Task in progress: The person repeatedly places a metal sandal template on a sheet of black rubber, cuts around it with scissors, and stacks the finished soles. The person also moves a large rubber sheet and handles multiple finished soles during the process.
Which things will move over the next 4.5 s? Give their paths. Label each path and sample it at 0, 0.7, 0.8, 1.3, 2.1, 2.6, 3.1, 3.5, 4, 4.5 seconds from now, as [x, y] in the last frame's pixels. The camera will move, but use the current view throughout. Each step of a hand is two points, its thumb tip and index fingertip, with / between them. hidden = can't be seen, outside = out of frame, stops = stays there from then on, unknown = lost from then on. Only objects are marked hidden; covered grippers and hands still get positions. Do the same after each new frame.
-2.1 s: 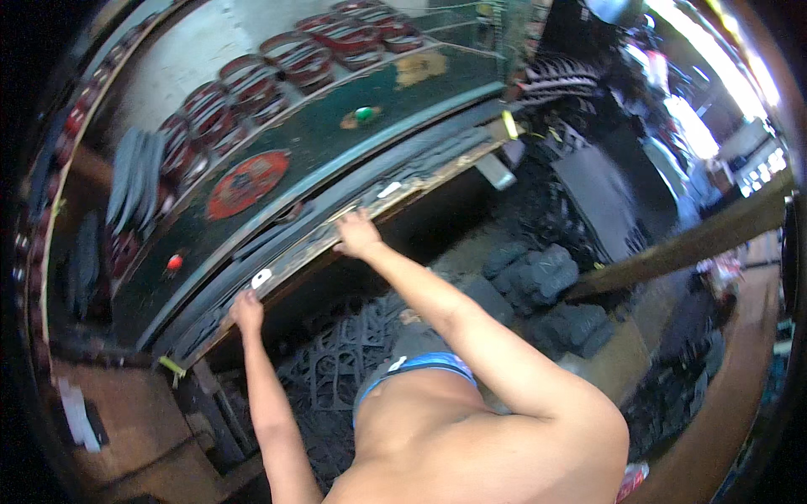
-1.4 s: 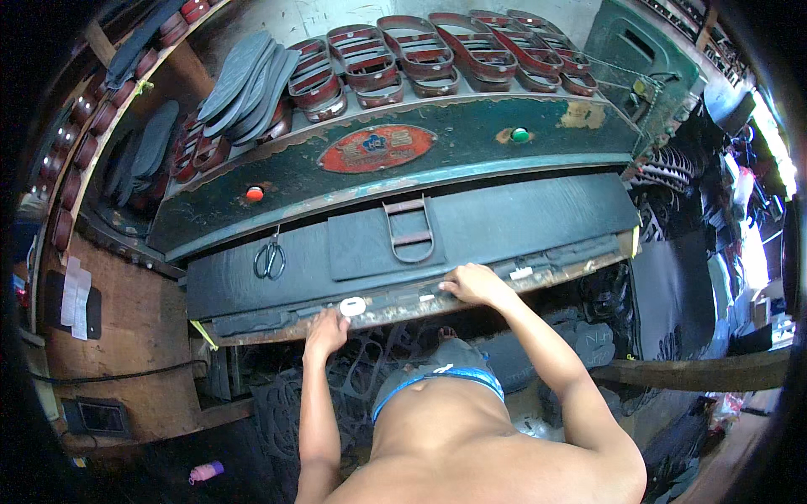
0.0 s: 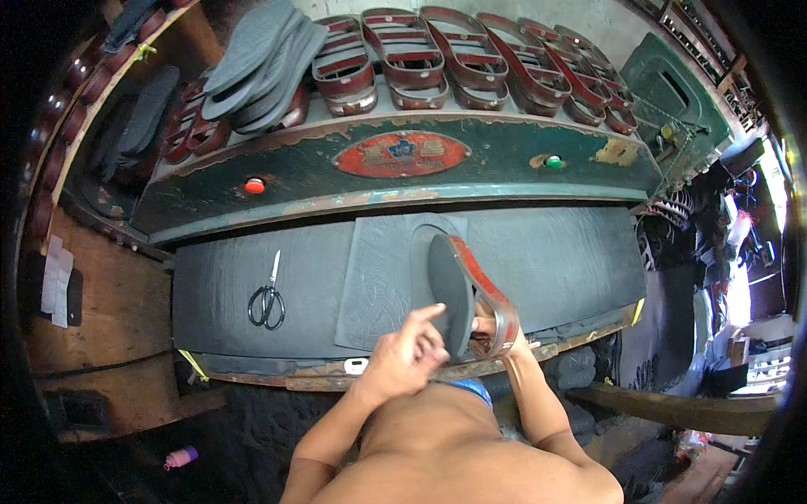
metal sandal template: [487, 292] [568, 271] [562, 271] [548, 276] stops
black-handled scissors: [267, 299] [267, 299] [267, 299] [269, 288] [360, 317] [392, 308] [392, 308] [391, 308] [382, 304] [384, 298]
black rubber sheet: [393, 282] [393, 282] [393, 282] [397, 286] [414, 322] stops
black rubber sole: [450, 292] [384, 31] [381, 27] [393, 49] stops
left hand: [440, 342]/[436, 308] [338, 92]/[344, 77] [368, 84]/[368, 63] [278, 294]/[270, 281] [373, 304]/[361, 288] [400, 301]/[402, 299] [399, 301]/[403, 297] [400, 300]/[404, 298] [396, 297]/[397, 302] [403, 289]/[404, 300]
right hand: [465, 328]/[477, 318] [549, 281]/[549, 285] [540, 281]/[544, 283] [434, 355]/[439, 334] [409, 264]/[418, 240] [407, 270]/[409, 255] stops

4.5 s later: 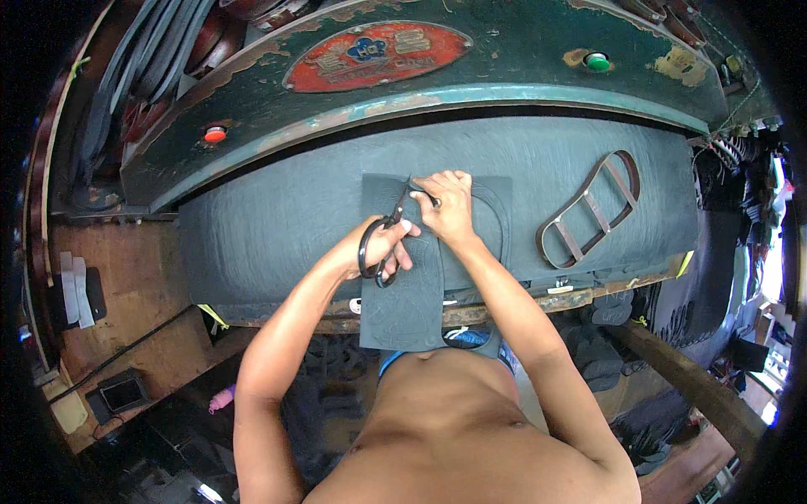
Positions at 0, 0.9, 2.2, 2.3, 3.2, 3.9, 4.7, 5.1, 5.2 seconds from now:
metal sandal template: [590, 210] [590, 210] [590, 210] [590, 210] hidden hidden [595, 202] [605, 195] [586, 181]
black-handled scissors: [385, 236] [218, 346] [380, 250] [380, 249] [362, 233] [272, 268] [270, 231] stops
black rubber sheet: [426, 265] [362, 179] [372, 274] [372, 273] [380, 279] [412, 203] [413, 210] [429, 200] [429, 200]
left hand: [407, 223]/[413, 234] [211, 328]/[218, 306] [389, 242]/[401, 234] [388, 241]/[401, 233] [381, 214]/[397, 225] [280, 265]/[270, 261] [340, 260]/[326, 241] [326, 239]/[320, 222] [310, 242]/[308, 228]
right hand: [415, 194]/[415, 181] [472, 219]/[486, 195] [399, 202]/[393, 179] [399, 202]/[393, 178] [396, 203]/[391, 184] [461, 290]/[467, 251] [551, 200]/[579, 209] [570, 208]/[586, 210] [567, 222]/[581, 218]

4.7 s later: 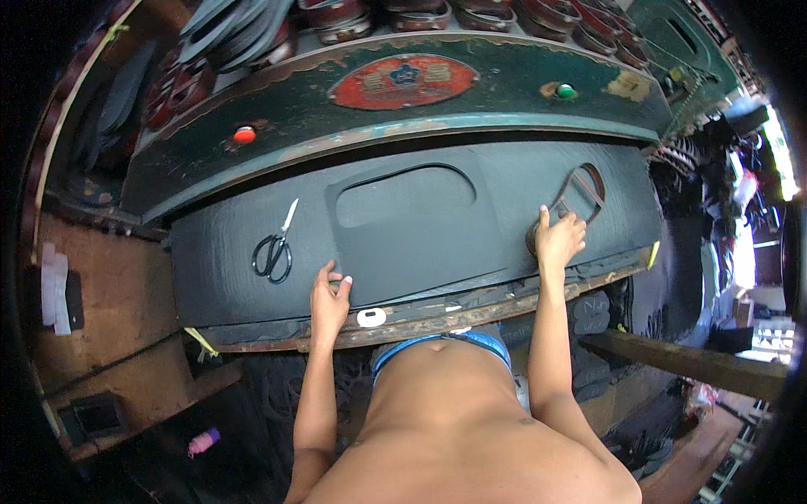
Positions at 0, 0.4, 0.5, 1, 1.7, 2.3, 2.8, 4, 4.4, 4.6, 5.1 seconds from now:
metal sandal template: [571, 204] [578, 201] [561, 189] [441, 235] [435, 241] [431, 247] [432, 248] [440, 245] [441, 249] [440, 251] [445, 233]
black rubber sheet: [415, 229] [428, 221] [428, 221] [428, 221] [419, 222] [416, 228] [418, 231] [429, 235] [433, 237] [428, 238] [426, 239]
left hand: [346, 279]/[331, 262] [333, 256]/[326, 242] [318, 258]/[315, 246] [365, 285]/[354, 241] [360, 281]/[351, 270] [356, 286]/[347, 277] [362, 285]/[348, 278] [378, 289]/[355, 269] [375, 289]/[360, 261] [369, 292]/[358, 268] [319, 256]/[316, 242]
right hand: [535, 208]/[558, 214] [550, 217]/[563, 218] [550, 226]/[561, 222] [474, 260]/[473, 256] [475, 280]/[512, 235] [475, 282]/[508, 239] [476, 282]/[509, 239] [487, 284]/[519, 237] [497, 274]/[517, 242] [496, 274]/[515, 245] [548, 228]/[554, 203]

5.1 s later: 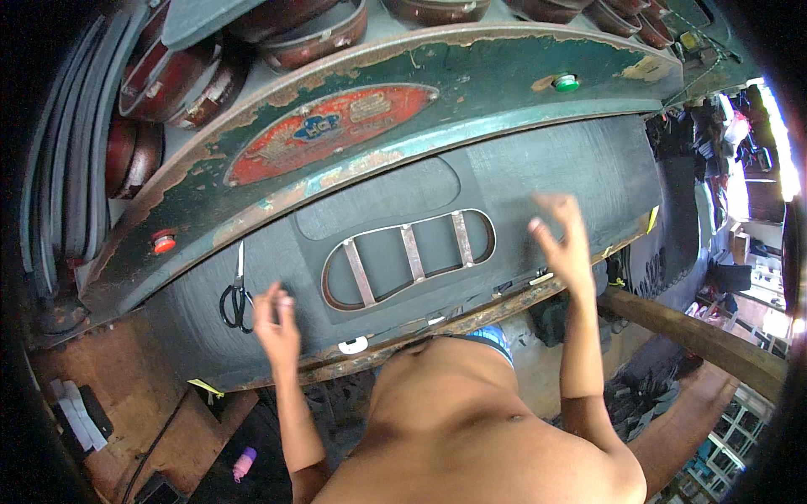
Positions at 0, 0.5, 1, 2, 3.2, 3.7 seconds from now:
sliding press table: [406, 246] [406, 246] [406, 246] [406, 246] [413, 228] [410, 211]
left hand: [282, 300]/[275, 284] [138, 328]/[111, 328] [169, 375]/[149, 378] [166, 376]/[155, 377] [317, 330]/[316, 324] [311, 313]/[310, 306]
right hand: [533, 226]/[538, 195] [629, 152]/[689, 124] [631, 266]/[690, 241] [635, 256]/[682, 235] [466, 306]/[479, 285] [462, 293]/[478, 267]

